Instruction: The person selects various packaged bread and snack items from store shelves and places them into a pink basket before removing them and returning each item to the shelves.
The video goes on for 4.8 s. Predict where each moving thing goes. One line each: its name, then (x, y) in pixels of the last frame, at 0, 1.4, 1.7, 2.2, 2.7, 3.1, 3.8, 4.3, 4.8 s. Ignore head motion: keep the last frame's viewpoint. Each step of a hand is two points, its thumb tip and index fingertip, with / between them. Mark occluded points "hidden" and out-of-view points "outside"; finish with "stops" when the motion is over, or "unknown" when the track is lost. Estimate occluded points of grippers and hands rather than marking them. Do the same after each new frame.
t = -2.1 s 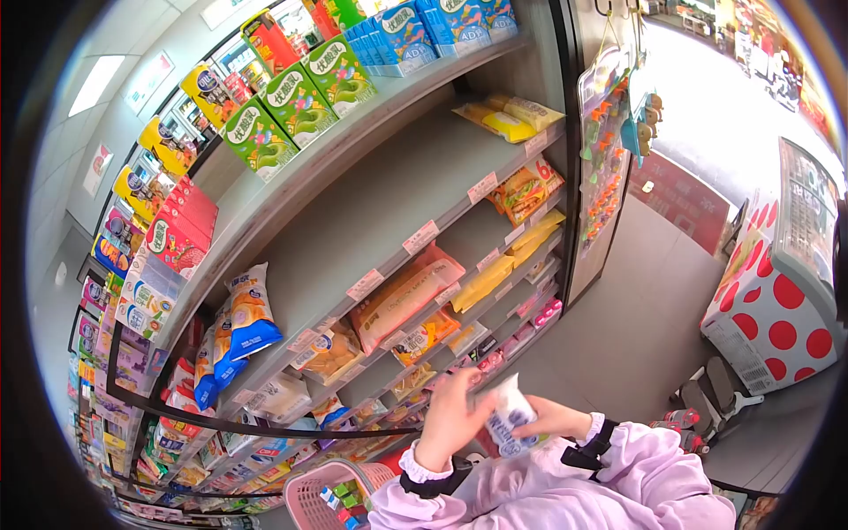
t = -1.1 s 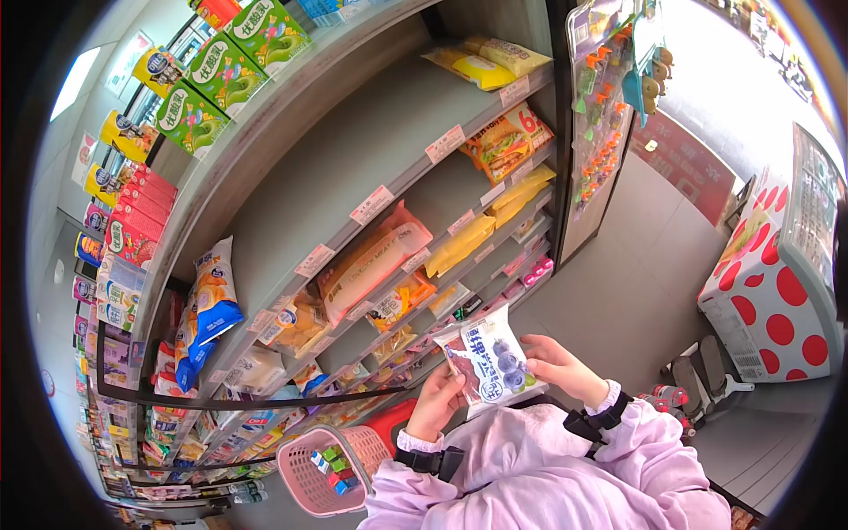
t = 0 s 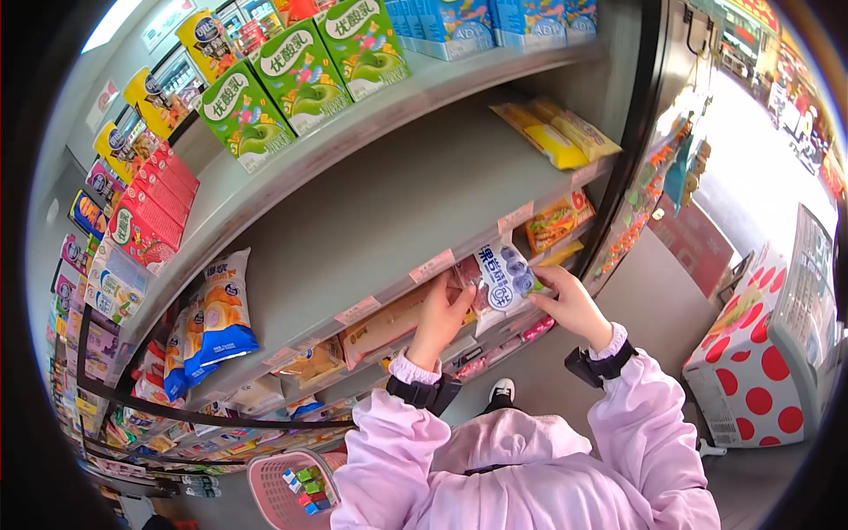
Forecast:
white blueberry pastry packet: (496, 281) (545, 321) (532, 293) (502, 261) (498, 264) (501, 260) (494, 252) stops
left hand: (472, 289)/(463, 274) (501, 349)/(503, 320) (486, 325)/(487, 305) (467, 273)/(474, 275) (459, 276)/(464, 280) (475, 271)/(477, 276) (445, 444)/(442, 423) (370, 492)/(368, 479) (320, 499)/(322, 497)
right hand: (536, 299)/(532, 272) (578, 341)/(571, 319) (566, 304)/(569, 278) (523, 243)/(525, 224) (515, 250)/(512, 228) (515, 252)/(511, 227) (522, 434)/(514, 420) (463, 488)/(455, 475) (341, 511)/(341, 501)

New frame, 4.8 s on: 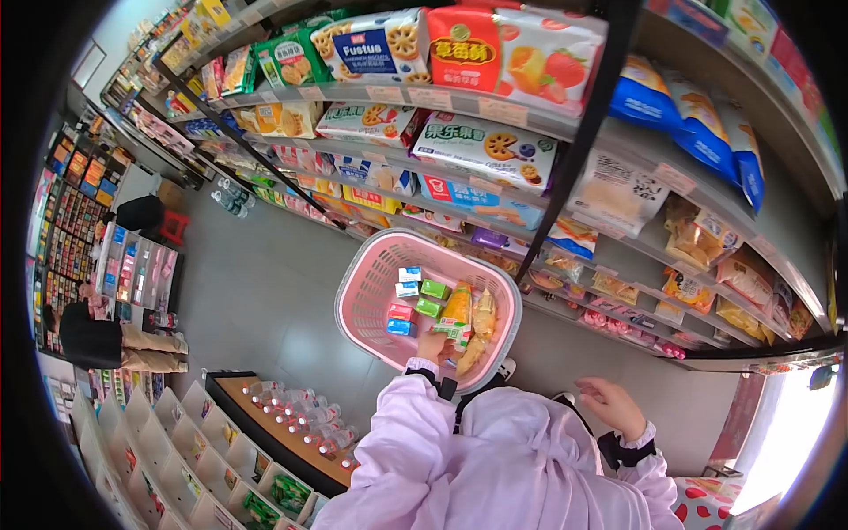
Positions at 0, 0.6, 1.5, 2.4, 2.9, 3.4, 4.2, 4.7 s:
triangular pizza bread packet: (454, 315) (454, 316) (453, 315) (746, 387) (770, 387) (815, 258) stops
left hand: (448, 335)/(450, 333) (459, 349)/(457, 352) (434, 348)/(432, 345) (724, 411)/(722, 398) (779, 402)/(777, 378) (831, 269)/(824, 266) (822, 284)/(823, 263) (655, 397)/(658, 373)
right hand: (585, 399)/(584, 385) (558, 403)/(558, 391) (512, 397)/(504, 379) (757, 424)/(759, 396) (793, 402)/(785, 382) (833, 303)/(831, 284) (822, 286)/(827, 269) (721, 382)/(723, 367)

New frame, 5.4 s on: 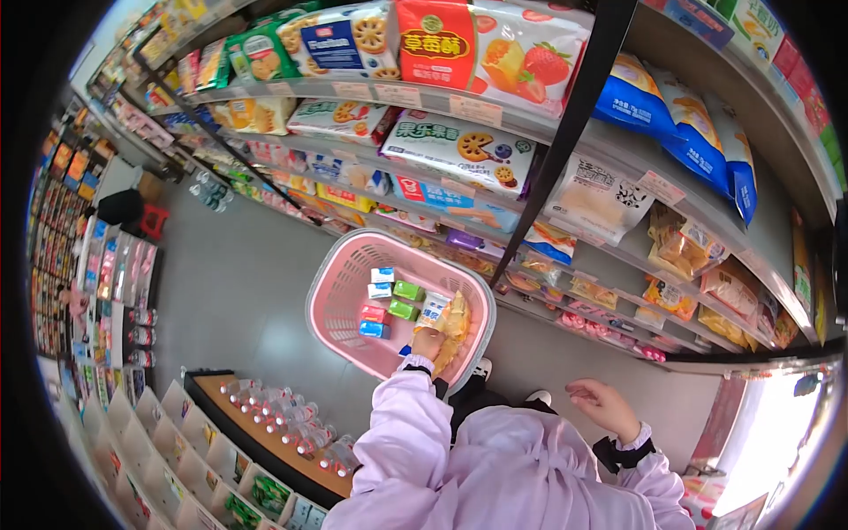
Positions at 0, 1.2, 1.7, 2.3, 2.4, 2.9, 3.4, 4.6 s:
yellow cake in clear wrapper: (453, 319) (649, 409) (722, 429) (726, 435) (726, 436) (728, 420) (774, 377) (783, 214)
left hand: (444, 334)/(439, 339) (600, 408)/(603, 406) (699, 444)/(696, 446) (716, 442)/(717, 424) (722, 443)/(723, 420) (721, 435)/(723, 406) (767, 396)/(773, 360) (783, 227)/(785, 205)
right hand: (577, 400)/(573, 387) (689, 431)/(670, 402) (722, 450)/(722, 427) (732, 454)/(735, 427) (731, 454)/(734, 425) (731, 440)/(736, 408) (766, 420)/(784, 372) (778, 236)/(773, 207)

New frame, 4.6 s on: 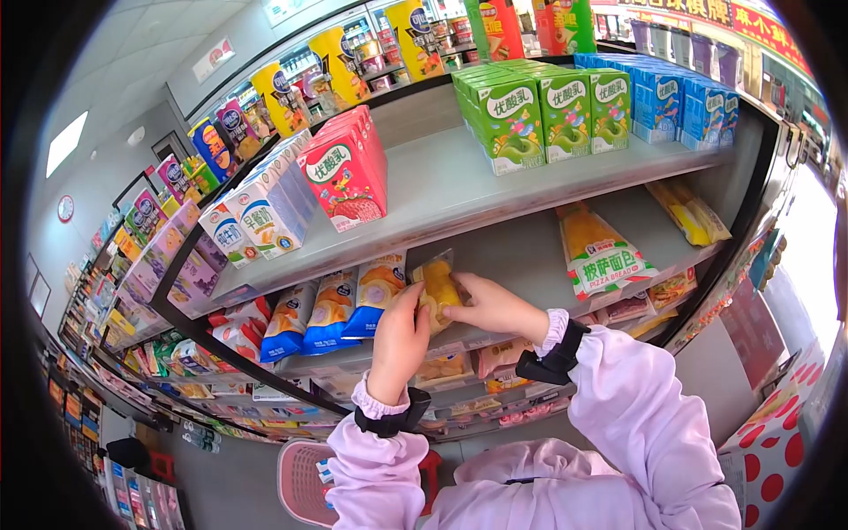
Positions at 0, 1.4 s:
yellow cake in clear wrapper: (437, 289) (444, 312)
left hand: (425, 310)/(422, 287) (418, 371)/(413, 350)
right hand: (444, 312)/(449, 279) (530, 419)/(525, 392)

